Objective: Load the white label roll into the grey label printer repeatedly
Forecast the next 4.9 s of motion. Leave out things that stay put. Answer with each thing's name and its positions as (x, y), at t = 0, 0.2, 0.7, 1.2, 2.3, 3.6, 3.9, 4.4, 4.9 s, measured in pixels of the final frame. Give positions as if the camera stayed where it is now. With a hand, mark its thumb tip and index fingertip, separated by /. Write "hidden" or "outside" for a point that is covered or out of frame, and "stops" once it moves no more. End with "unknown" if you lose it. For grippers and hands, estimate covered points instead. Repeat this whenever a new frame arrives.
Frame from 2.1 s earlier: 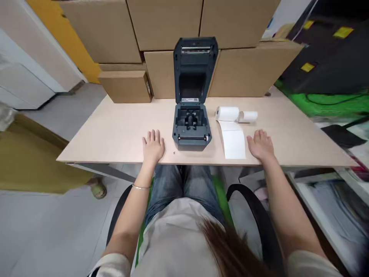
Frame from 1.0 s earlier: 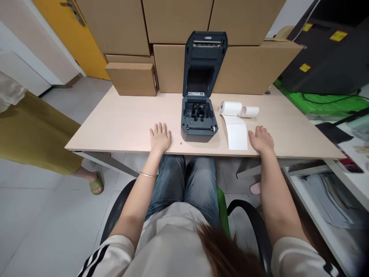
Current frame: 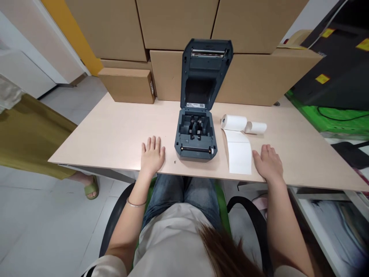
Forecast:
grey label printer with hinged lid: (197, 110) (197, 110) (197, 110) (197, 110) (197, 106) (195, 104) (196, 104) (197, 104) (198, 101)
large white label roll: (235, 123) (235, 123) (235, 123) (235, 123) (235, 116) (195, 125) stops
left hand: (162, 148)/(158, 138) (162, 148)/(158, 138) (162, 149)/(158, 139) (162, 150)/(158, 139) (185, 128)/(184, 113) (184, 128)/(184, 113) (185, 127)/(184, 113) (173, 88)/(173, 82) (184, 49)/(200, 48)
right hand: (254, 150)/(264, 146) (255, 151)/(263, 147) (254, 151)/(264, 147) (254, 152)/(264, 148) (235, 126)/(225, 113) (183, 158)/(186, 140) (177, 164)/(183, 144) (225, 88)/(225, 80) (238, 42)/(215, 54)

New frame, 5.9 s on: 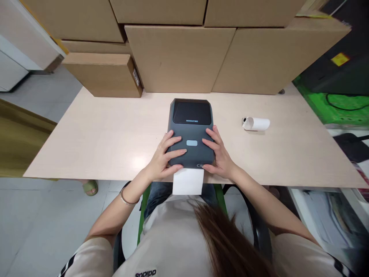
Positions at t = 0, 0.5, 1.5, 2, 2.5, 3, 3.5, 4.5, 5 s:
grey label printer with hinged lid: (191, 134) (192, 134) (191, 134) (192, 128) (189, 102) stops
large white label roll: (189, 126) (189, 126) (189, 126) (189, 126) (189, 126) (189, 126) (187, 125) (219, 117) (219, 117)
left hand: (180, 167)/(185, 152) (181, 167)/(185, 149) (151, 120)/(161, 116) unknown
right hand: (201, 166)/(201, 141) (204, 164)/(203, 143) (199, 170)/(197, 143) (200, 163)/(191, 152) (212, 12)/(206, 19) (192, 67)/(198, 68) (187, 134)/(186, 120) (232, 110)/(234, 89) (245, 119)/(248, 118)

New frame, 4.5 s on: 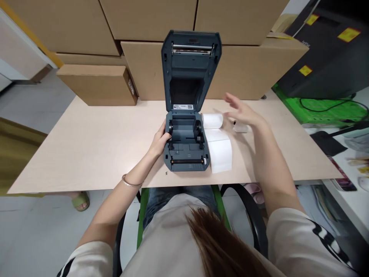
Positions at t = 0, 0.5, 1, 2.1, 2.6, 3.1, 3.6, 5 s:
grey label printer with hinged lid: (186, 110) (185, 110) (185, 110) (185, 110) (185, 110) (185, 110) (185, 110) (189, 133)
small white paper roll: (240, 126) (240, 124) (190, 124) (183, 136) (184, 135) (185, 135) (185, 135) hidden
left hand: (170, 136)/(173, 117) (170, 136)/(173, 116) (171, 136)/(173, 117) (172, 137)/(174, 117) (174, 136)/(174, 118) (186, 196)/(191, 172) (185, 182)/(186, 184) (185, 174)/(184, 181)
right hand: (223, 115)/(224, 96) (235, 123)/(237, 122) (195, 131)/(194, 127) (195, 160)/(192, 162) (193, 167)/(180, 161) (204, 182)/(192, 178) (208, 15)/(192, 30) (200, 161)/(199, 145)

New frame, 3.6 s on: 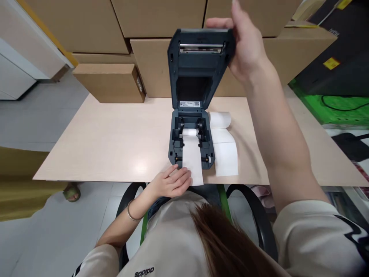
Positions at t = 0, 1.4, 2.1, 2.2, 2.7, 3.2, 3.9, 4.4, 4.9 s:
grey label printer with hinged lid: (191, 107) (194, 130) (192, 108) (192, 108) (191, 105) (191, 107) stops
small white paper roll: (190, 133) hidden (188, 133) (188, 134) (190, 134) (193, 128) (244, 123) hidden hidden
left hand: (188, 179)/(189, 182) (188, 171)/(187, 178) (188, 178)/(190, 178) (188, 183)/(192, 178) (179, 133)/(166, 119) (176, 135)/(181, 122) stops
right hand: (217, 7)/(200, 24) (203, 159)/(203, 143) (216, 19)/(206, 36) (221, 18)/(206, 35) (188, 126)/(191, 128) (177, 129)/(176, 117) (234, 121)/(239, 122) (223, 123)/(222, 106) (233, 136)/(231, 119)

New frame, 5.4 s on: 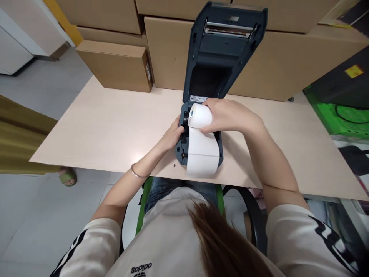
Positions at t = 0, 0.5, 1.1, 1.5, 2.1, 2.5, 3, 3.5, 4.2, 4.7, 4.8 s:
grey label printer with hinged lid: (201, 99) (202, 103) (203, 103) (203, 103) (201, 103) (206, 112) (205, 131) (205, 132) (207, 117) (203, 103) (203, 102)
large white label roll: (201, 116) (198, 123) (200, 124) stops
left hand: (185, 129)/(191, 114) (184, 130)/(189, 115) (184, 129)/(190, 115) (186, 127)/(189, 114) (181, 172)/(194, 167) (179, 166)/(183, 178) (187, 166)/(191, 153) (186, 168)/(191, 156) (173, 167)/(180, 165) (185, 131)/(185, 111) (183, 132)/(186, 113)
right hand: (203, 129)/(203, 114) (197, 133)/(196, 114) (179, 166)/(183, 140) (183, 167)/(183, 143) outside/(242, 0) (245, 111)/(249, 59) (209, 167)/(216, 144) (208, 167)/(213, 148) (231, 131)/(228, 99) outside/(271, 25) outside/(272, 21)

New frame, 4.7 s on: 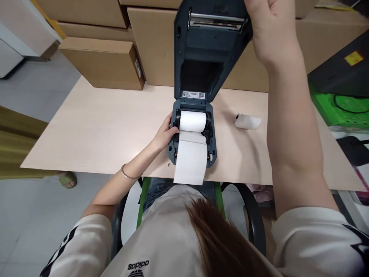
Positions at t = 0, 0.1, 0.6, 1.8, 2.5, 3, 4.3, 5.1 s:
large white label roll: (193, 122) (193, 122) (193, 122) (222, 111) stops
small white paper roll: (248, 122) (248, 122) (248, 122) (248, 122) (248, 122) (244, 122) (186, 133) (189, 130)
right hand: outside/(260, 11) outside/(261, 6) (196, 94)/(197, 86) (222, 122)/(217, 107) (255, 115)/(248, 107) (243, 125)/(237, 118) (198, 122)/(191, 127) (202, 154)/(187, 146)

